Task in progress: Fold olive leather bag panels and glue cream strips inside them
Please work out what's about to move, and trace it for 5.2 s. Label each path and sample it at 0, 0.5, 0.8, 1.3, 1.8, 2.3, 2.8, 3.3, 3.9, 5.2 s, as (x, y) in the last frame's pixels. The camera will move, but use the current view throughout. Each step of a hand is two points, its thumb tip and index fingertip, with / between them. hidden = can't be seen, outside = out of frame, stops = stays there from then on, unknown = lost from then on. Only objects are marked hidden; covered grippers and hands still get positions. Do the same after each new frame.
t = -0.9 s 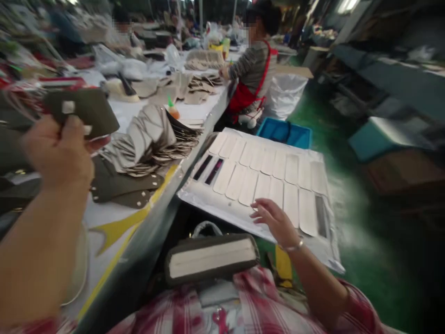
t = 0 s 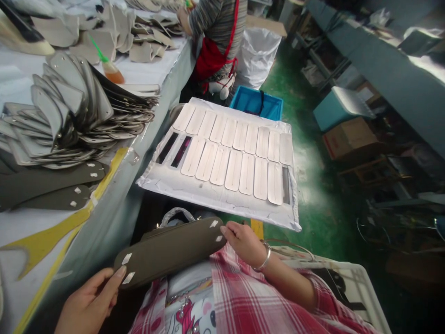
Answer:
olive studded base panel: (170, 252) (169, 252) (171, 252) (184, 244) (184, 242) (183, 242) (181, 244) (168, 251) (168, 251) (182, 245)
right hand: (222, 229)/(232, 239) (222, 229)/(231, 238) (222, 229)/(233, 238) (215, 230)/(228, 238) (209, 234)/(224, 242) (210, 234)/(225, 241) (213, 233)/(226, 241) (222, 231)/(232, 240) (224, 232)/(232, 239) (123, 294)/(115, 255)

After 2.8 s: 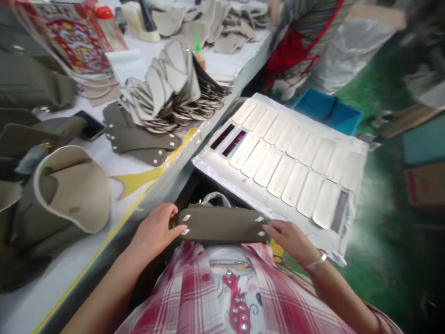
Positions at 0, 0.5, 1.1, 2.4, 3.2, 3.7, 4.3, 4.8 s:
olive studded base panel: (222, 225) (221, 226) (225, 227) (219, 226) (213, 227) stops
left hand: (182, 226)/(177, 219) (264, 243)/(265, 214) (266, 241)/(266, 217) (177, 221)/(171, 230) (175, 226)/(171, 231) (174, 221)/(169, 231) (175, 223)/(171, 217) (177, 219)/(183, 205)
right hand: (262, 226)/(272, 238) (270, 228)/(278, 239) (270, 229)/(277, 238) (184, 242)/(183, 211) (174, 244)/(181, 210) (175, 240)/(179, 208) (177, 244)/(179, 209) (184, 239)/(184, 208)

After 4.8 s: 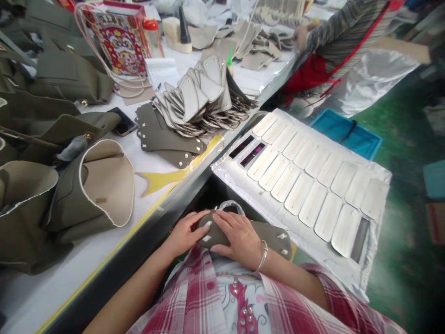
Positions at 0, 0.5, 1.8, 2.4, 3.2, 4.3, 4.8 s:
olive leather bag: hidden (235, 250) (243, 258) (234, 254) (243, 255) (251, 259) (262, 273)
olive studded base panel: (243, 238) (246, 242) (247, 245) (241, 241) (244, 243) (257, 245) (250, 249)
right hand: (211, 249)/(211, 216) (299, 242)/(288, 230) (242, 263)/(250, 227) (205, 255)/(208, 215) (279, 249)/(275, 238) (286, 248)/(283, 241) unknown

